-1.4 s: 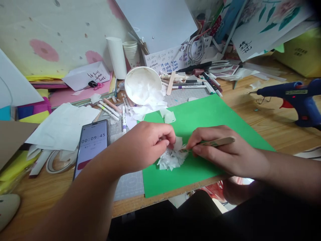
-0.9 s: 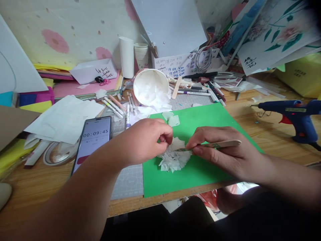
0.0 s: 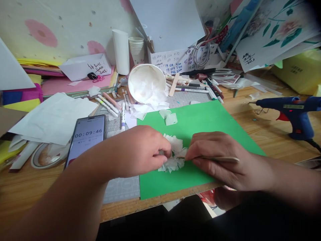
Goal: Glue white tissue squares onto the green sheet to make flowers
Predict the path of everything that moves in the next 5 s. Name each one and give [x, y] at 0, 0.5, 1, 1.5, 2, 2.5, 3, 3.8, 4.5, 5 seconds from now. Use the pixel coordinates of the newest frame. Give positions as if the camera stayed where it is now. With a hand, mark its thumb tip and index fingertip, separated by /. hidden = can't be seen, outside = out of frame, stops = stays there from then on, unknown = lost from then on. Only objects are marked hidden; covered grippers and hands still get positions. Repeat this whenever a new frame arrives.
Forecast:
wooden craft stick with green print: [208, 158] [211, 152] [220, 153] [199, 106] [192, 111] [228, 120] [190, 138] [220, 144] [200, 148] [204, 150]
white tissue square: [172, 119] [172, 119] [172, 119] [172, 119] [167, 122] [178, 145] [174, 148] [171, 152] [171, 156] [172, 158]
left hand: [159, 156]/[157, 166] [160, 160]/[162, 169] [169, 152]/[174, 158] [159, 119]/[164, 121] [166, 125]/[166, 126] [189, 149]/[190, 139] [174, 143]/[177, 142] [163, 146]/[173, 145] [165, 153]/[168, 162] [165, 159]/[170, 166]
right hand: [197, 157]/[187, 166] [204, 152]/[195, 158] [210, 155]/[202, 163] [192, 107]/[193, 109] [186, 111]/[188, 113] [208, 128]/[211, 141] [186, 144]/[185, 153] [205, 148]/[202, 154] [193, 149]/[189, 156] [193, 153]/[189, 159]

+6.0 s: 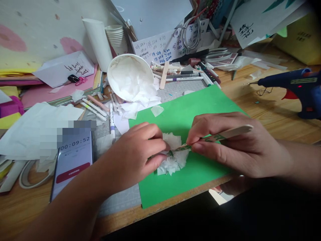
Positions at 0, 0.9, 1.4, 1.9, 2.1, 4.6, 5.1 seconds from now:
wooden craft stick with green print: [212, 139] [203, 139] [203, 143] [198, 147] [198, 151] [197, 131] [197, 131]
blue hot glue gun: [300, 84] [300, 84] [300, 84] [300, 84] [300, 84] outside [225, 163]
left hand: [163, 153]/[167, 154] [161, 153]/[164, 152] [160, 154]/[165, 158] [159, 154]/[167, 158] [160, 155]/[168, 158] [160, 157]/[164, 153] [163, 162]/[166, 154]
right hand: [196, 145]/[192, 151] [189, 145]/[186, 150] [189, 149]/[185, 156] [187, 153]/[182, 158] [188, 157]/[184, 166] [316, 85]/[313, 86] [227, 171]/[234, 180]

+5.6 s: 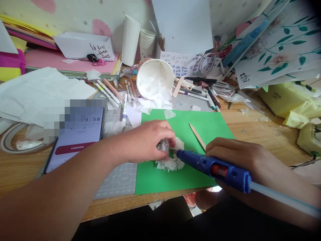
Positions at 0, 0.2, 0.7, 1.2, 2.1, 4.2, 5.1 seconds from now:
wooden craft stick with green print: [199, 138] [199, 138] [199, 138] [199, 138] [199, 138] [199, 138] [262, 159]
blue hot glue gun: [215, 168] [212, 168] [212, 171] [207, 150] [203, 148] [272, 120] [272, 120]
left hand: [167, 157]/[172, 151] [167, 156]/[172, 150] [166, 156]/[172, 150] [167, 159]/[173, 148] [167, 160]/[173, 149] [158, 110]/[158, 111] [162, 104]/[159, 98]

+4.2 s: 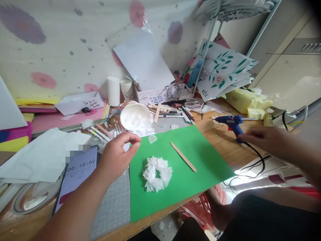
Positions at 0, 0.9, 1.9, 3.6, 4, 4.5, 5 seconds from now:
wooden craft stick with green print: [184, 157] [223, 159] [208, 151] [183, 177] [184, 183] [188, 188] [195, 187]
white tissue square: [152, 139] [152, 139] [152, 139] [152, 139] [152, 139] [155, 136] [156, 167]
white tissue square: hidden [147, 127] [158, 177] [160, 182] hidden hidden hidden
left hand: [139, 143]/[139, 143] [146, 133]/[143, 128] [154, 178]/[152, 178] [149, 177]/[151, 180] [142, 143]/[142, 139] [155, 140]/[155, 142] [156, 163]/[153, 167]
right hand: [239, 136]/[243, 144] [228, 158]/[219, 163] [207, 154]/[205, 155] [186, 184]/[177, 180] [191, 187]/[178, 188] [198, 199]/[184, 196] [202, 197]/[189, 191]

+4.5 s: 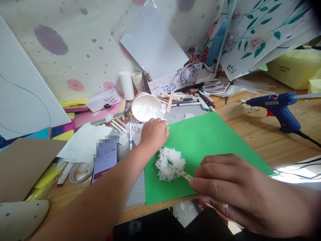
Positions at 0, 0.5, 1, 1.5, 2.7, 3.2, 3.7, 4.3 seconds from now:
wooden craft stick with green print: [198, 185] [206, 186] [195, 167] [185, 172] [193, 175] [191, 172] [191, 180] [196, 182]
white tissue square: [167, 127] [166, 159] [170, 159] [169, 166] [170, 170] hidden hidden hidden
white tissue square: hidden hidden hidden hidden hidden hidden [144, 135] [159, 153]
left hand: [166, 131]/[167, 133] [165, 155]/[164, 158] [168, 159]/[167, 163] [169, 167]/[170, 162] [167, 167]/[171, 170] [155, 158]/[158, 159] [141, 138]/[143, 134] [153, 155]/[152, 155]
right hand: [208, 200]/[192, 194] [214, 199]/[197, 189] [195, 176]/[187, 173] [185, 179]/[181, 179] [196, 186]/[186, 181] [195, 183]/[184, 179] [196, 187]/[185, 184] [203, 195]/[187, 191]

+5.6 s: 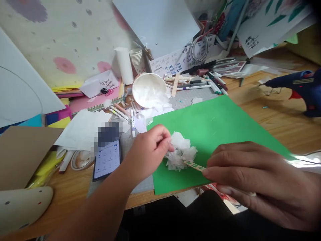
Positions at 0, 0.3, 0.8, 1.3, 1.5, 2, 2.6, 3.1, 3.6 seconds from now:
wooden craft stick with green print: [217, 175] [217, 176] [249, 159] [218, 157] [209, 158] [207, 161] [213, 157] [214, 163] hidden
white tissue square: [174, 145] [179, 145] [185, 147] [182, 152] [182, 152] [181, 157] [181, 160] hidden hidden
left hand: [169, 140]/[169, 144] [172, 142]/[171, 147] [171, 151]/[175, 155] [170, 155]/[170, 162] [171, 155]/[170, 162] [173, 154]/[173, 156] [175, 166]/[182, 167] [166, 151]/[172, 153] [147, 128]/[147, 128]

